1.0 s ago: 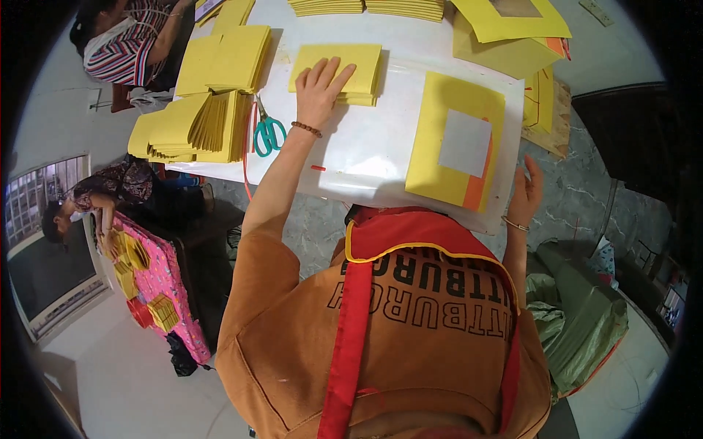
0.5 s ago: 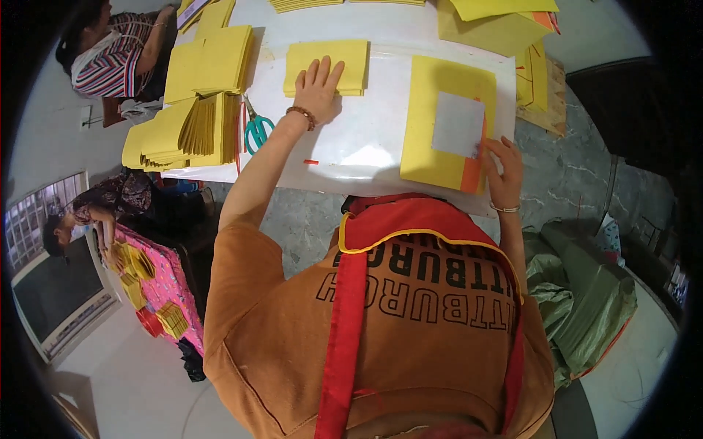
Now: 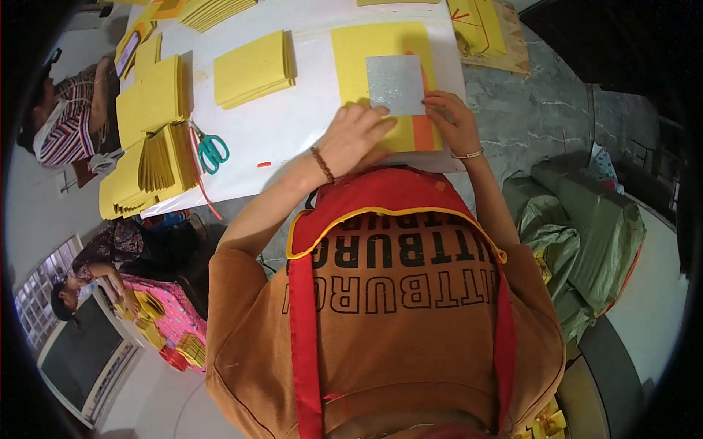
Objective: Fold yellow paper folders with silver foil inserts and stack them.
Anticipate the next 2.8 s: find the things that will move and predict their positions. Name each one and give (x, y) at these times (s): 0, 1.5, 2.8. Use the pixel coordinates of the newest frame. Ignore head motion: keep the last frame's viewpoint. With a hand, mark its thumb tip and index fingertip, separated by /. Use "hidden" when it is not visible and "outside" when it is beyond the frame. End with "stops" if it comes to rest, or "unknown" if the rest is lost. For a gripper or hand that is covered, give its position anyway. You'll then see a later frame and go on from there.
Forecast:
left hand: (385, 145)/(395, 119) (383, 148)/(393, 138) (388, 130)/(383, 128)
right hand: (431, 112)/(428, 101) (433, 96)/(432, 76) (437, 98)/(429, 90)

